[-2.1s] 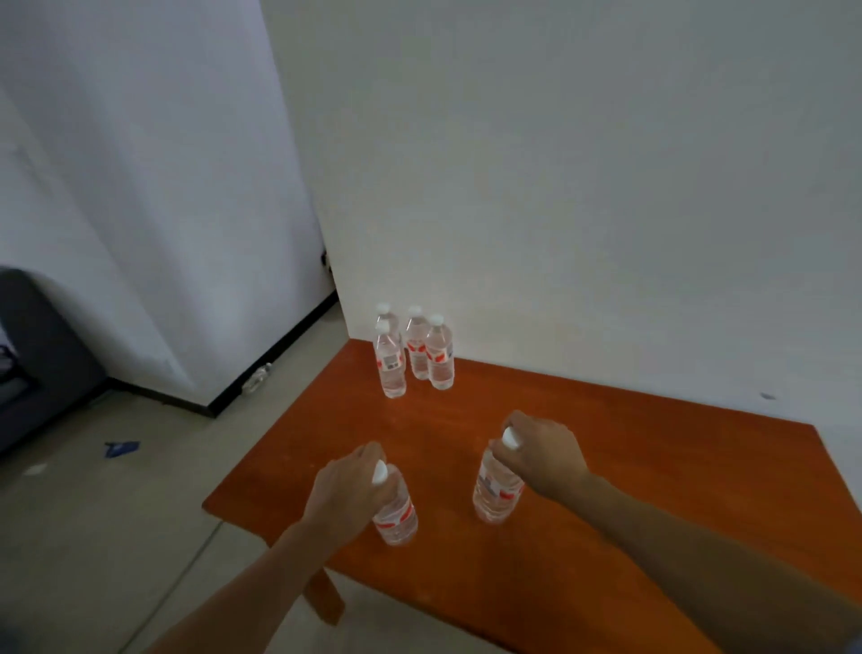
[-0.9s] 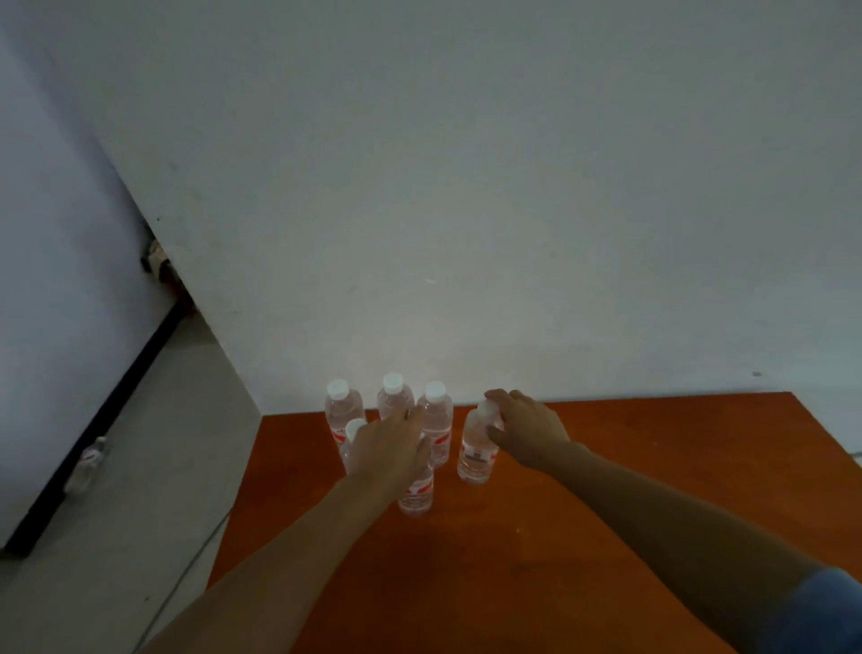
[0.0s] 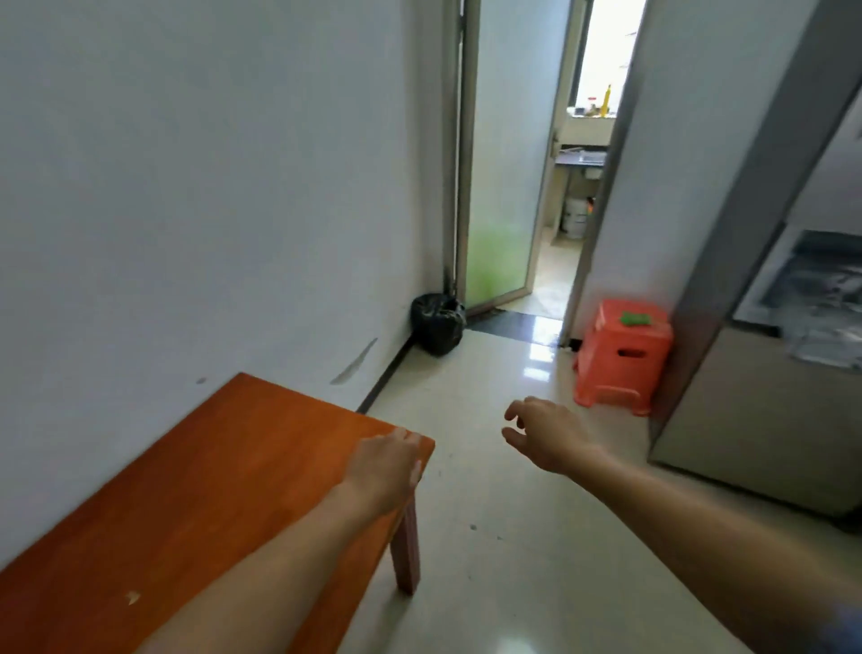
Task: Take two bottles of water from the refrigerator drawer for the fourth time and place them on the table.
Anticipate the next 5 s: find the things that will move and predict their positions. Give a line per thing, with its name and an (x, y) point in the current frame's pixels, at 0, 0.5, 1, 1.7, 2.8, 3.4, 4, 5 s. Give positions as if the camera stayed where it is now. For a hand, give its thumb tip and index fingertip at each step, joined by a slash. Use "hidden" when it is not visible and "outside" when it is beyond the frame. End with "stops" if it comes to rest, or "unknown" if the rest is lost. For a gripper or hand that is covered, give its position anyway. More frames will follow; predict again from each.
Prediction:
clear water bottle with red label: hidden hidden hidden outside outside outside outside (689, 418)
clear water bottle with red label: hidden hidden hidden outside outside outside outside (610, 367)
left hand: (422, 455)/(414, 452) (636, 350)/(631, 345) (804, 342)/(796, 340) outside outside outside outside (617, 389)/(619, 410)
right hand: (500, 428)/(504, 415) (727, 364)/(734, 361) outside outside outside outside outside (610, 322)/(591, 318)

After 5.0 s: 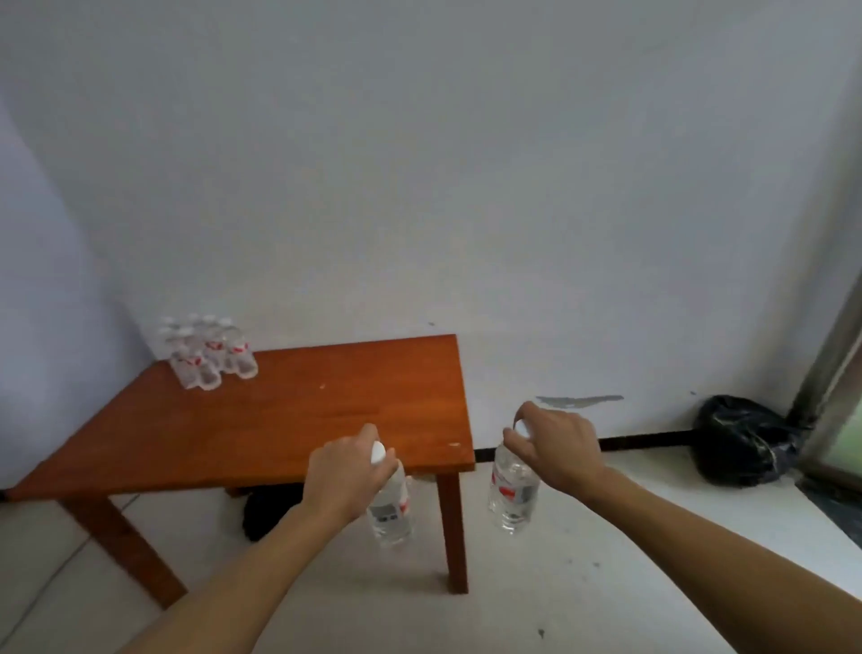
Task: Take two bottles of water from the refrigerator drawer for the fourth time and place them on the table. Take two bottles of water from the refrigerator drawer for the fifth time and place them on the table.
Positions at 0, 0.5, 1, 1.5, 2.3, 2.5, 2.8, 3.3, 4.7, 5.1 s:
clear water bottle with red label: (388, 502) (207, 500) (147, 429) (164, 386) (163, 375) stops
clear water bottle with red label: (513, 483) (331, 449) (242, 398) (224, 363) (210, 366) stops
left hand: (398, 442)/(379, 451) (205, 435)/(189, 447) (145, 382)/(132, 386) (155, 353)/(149, 352) (157, 334)/(161, 335) (167, 319)/(172, 321) (205, 342)/(209, 343) (269, 496)/(281, 491) unknown
right hand: (502, 422)/(518, 416) (295, 392)/(315, 391) (214, 351)/(232, 350) (198, 331)/(212, 330) (188, 339)/(199, 329) (205, 337)/(218, 329) (235, 365)/(253, 357) (264, 581)/(301, 581) unknown

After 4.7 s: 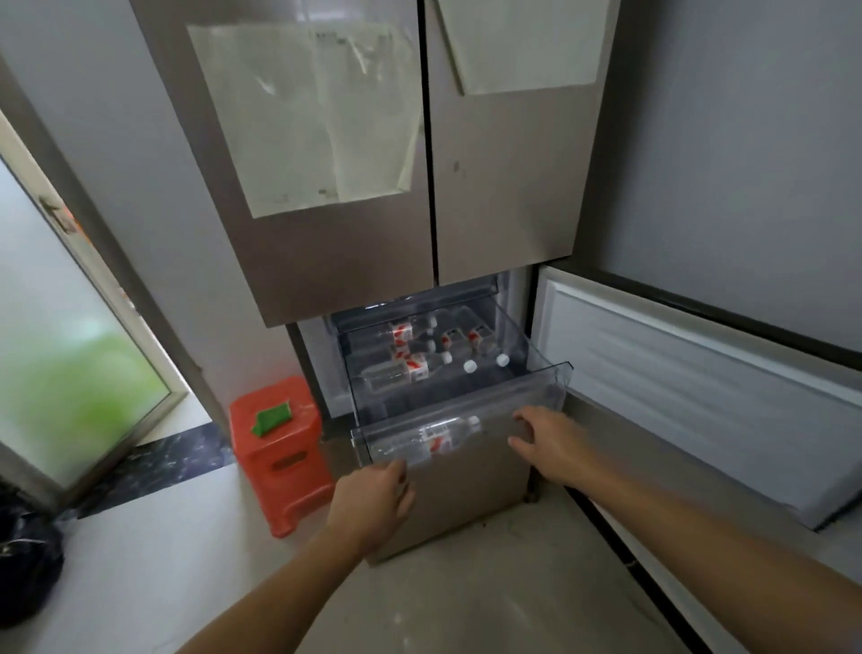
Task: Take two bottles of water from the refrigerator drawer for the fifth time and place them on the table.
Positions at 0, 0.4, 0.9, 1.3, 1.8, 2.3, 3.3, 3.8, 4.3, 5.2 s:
clear water bottle with red label: (404, 371) (404, 371) (404, 371) (398, 372) (399, 383) (397, 375) outside hidden hidden hidden
clear water bottle with red label: (458, 347) (458, 347) (456, 342) (477, 349) (478, 330) (470, 332) outside hidden hidden hidden
left hand: (416, 481)/(403, 482) (413, 375)/(408, 375) (400, 375)/(398, 375) (430, 364)/(429, 351) (441, 377)/(443, 360) (407, 337)/(400, 334) outside unknown
right hand: (507, 438)/(515, 415) (471, 352)/(479, 348) (457, 359)/(469, 364) (485, 364)/(492, 372) (499, 341)/(505, 339) (462, 311)/(471, 306) outside unknown

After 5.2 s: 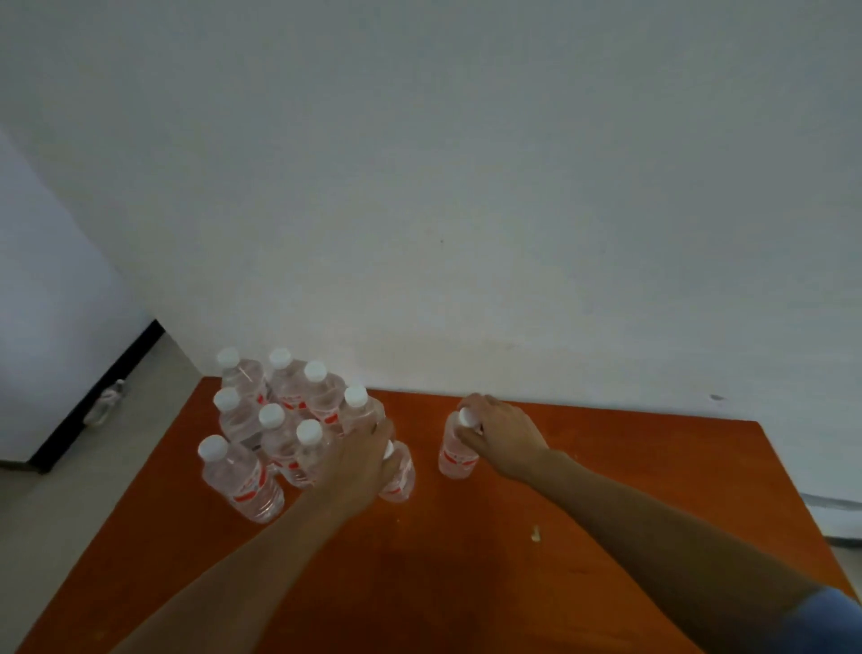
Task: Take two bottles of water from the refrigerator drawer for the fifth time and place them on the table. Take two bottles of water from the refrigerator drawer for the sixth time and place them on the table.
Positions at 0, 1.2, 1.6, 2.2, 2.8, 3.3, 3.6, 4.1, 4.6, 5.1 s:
left hand: (402, 441)/(394, 427) outside unknown
right hand: (457, 424)/(462, 403) outside unknown

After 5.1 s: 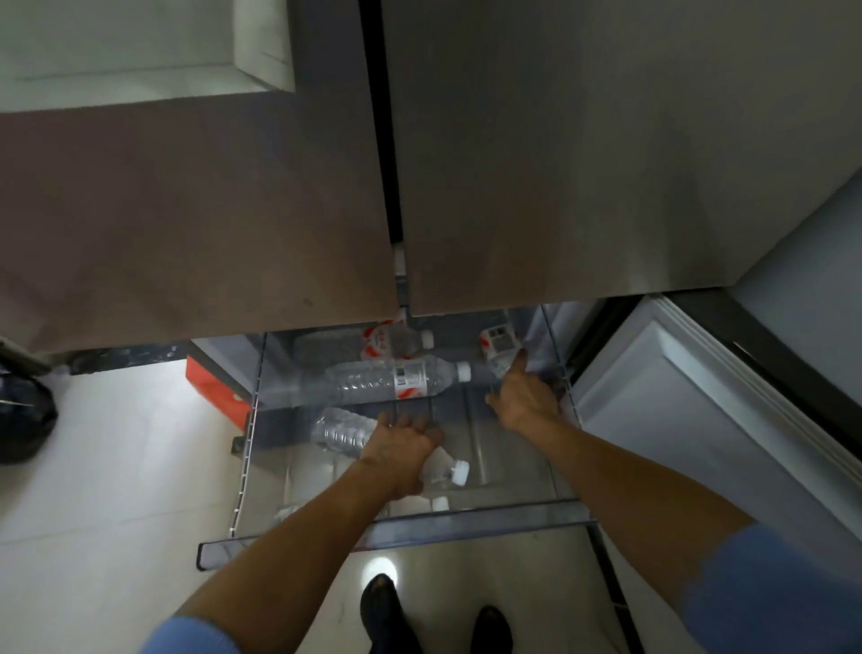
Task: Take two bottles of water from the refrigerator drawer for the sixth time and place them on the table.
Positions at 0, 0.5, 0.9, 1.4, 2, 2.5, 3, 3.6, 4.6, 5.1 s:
clear water bottle with red label: (384, 445) (367, 404) (301, 457) (262, 486) outside hidden hidden hidden hidden hidden
clear water bottle with red label: (501, 351) (503, 379) (498, 376) (444, 454) outside hidden hidden hidden hidden hidden
left hand: (418, 479)/(437, 428) (385, 437)/(385, 395) (345, 386)/(338, 371) (259, 411)/(236, 404) outside unknown
right hand: (490, 394)/(529, 347) (496, 410)/(517, 403) (517, 385)/(541, 372) (459, 367)/(484, 352) outside unknown

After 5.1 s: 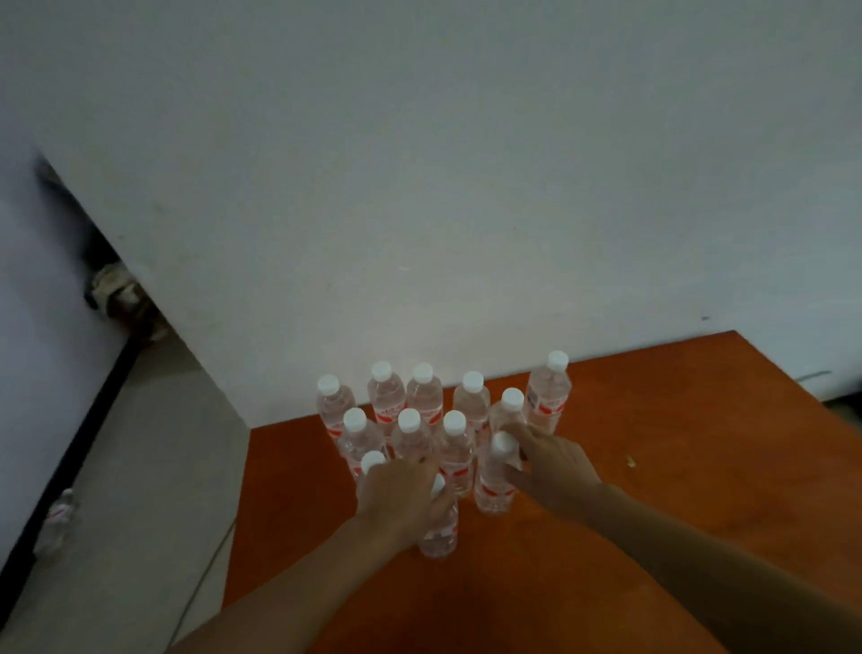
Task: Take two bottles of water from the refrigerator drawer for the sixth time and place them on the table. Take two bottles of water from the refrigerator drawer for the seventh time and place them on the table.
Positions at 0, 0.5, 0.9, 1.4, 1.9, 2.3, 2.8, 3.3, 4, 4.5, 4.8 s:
clear water bottle with red label: (496, 475) (504, 490) hidden hidden hidden hidden hidden hidden hidden hidden hidden
left hand: (460, 476)/(446, 451) (677, 540)/(654, 518) outside unknown
right hand: (496, 464)/(495, 425) (803, 605)/(814, 565) unknown

